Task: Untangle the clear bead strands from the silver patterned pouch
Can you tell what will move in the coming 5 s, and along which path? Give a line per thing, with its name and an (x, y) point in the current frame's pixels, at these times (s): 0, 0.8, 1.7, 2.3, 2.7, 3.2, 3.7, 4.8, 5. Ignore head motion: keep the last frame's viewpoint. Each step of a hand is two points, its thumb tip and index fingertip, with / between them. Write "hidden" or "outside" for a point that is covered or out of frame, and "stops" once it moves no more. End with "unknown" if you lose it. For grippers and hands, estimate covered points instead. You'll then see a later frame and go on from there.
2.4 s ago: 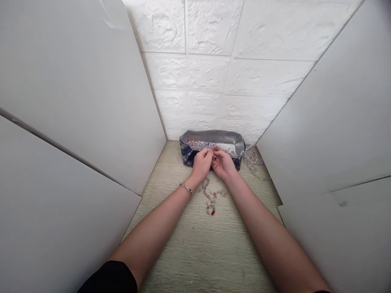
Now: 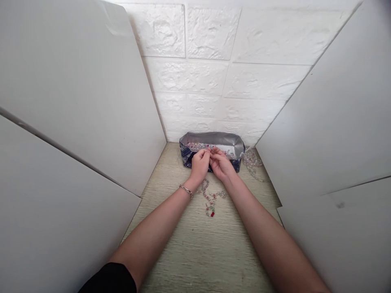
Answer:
right hand: (210, 155)/(215, 149) (215, 160)/(217, 150) (210, 159)/(212, 152) (211, 157)/(215, 149) (215, 149)/(217, 146) (214, 152)/(215, 146) (223, 146)/(225, 142) (217, 196)/(219, 182) (218, 196)/(216, 186)

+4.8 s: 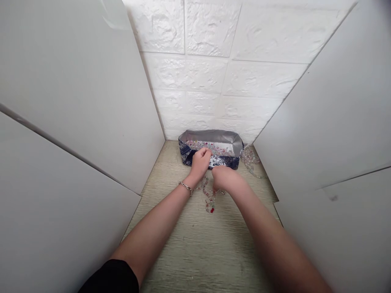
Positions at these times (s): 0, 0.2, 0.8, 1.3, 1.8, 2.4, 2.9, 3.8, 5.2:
right hand: (216, 193)/(218, 179) (217, 192)/(215, 183) (220, 186)/(217, 183) (211, 148)/(209, 148) (213, 150)/(211, 149) (213, 151)/(212, 149) (213, 151)/(213, 149) (211, 151)/(211, 151) (213, 149)/(213, 148)

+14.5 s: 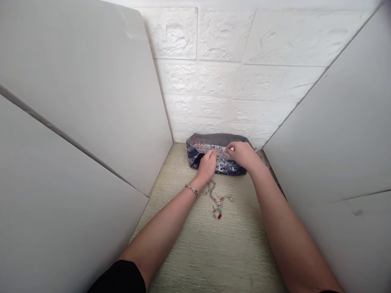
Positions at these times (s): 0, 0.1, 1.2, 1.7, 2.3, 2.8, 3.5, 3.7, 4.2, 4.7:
right hand: (228, 150)/(227, 151) (226, 155)/(224, 154) (223, 151)/(221, 152) (223, 149)/(221, 151) stops

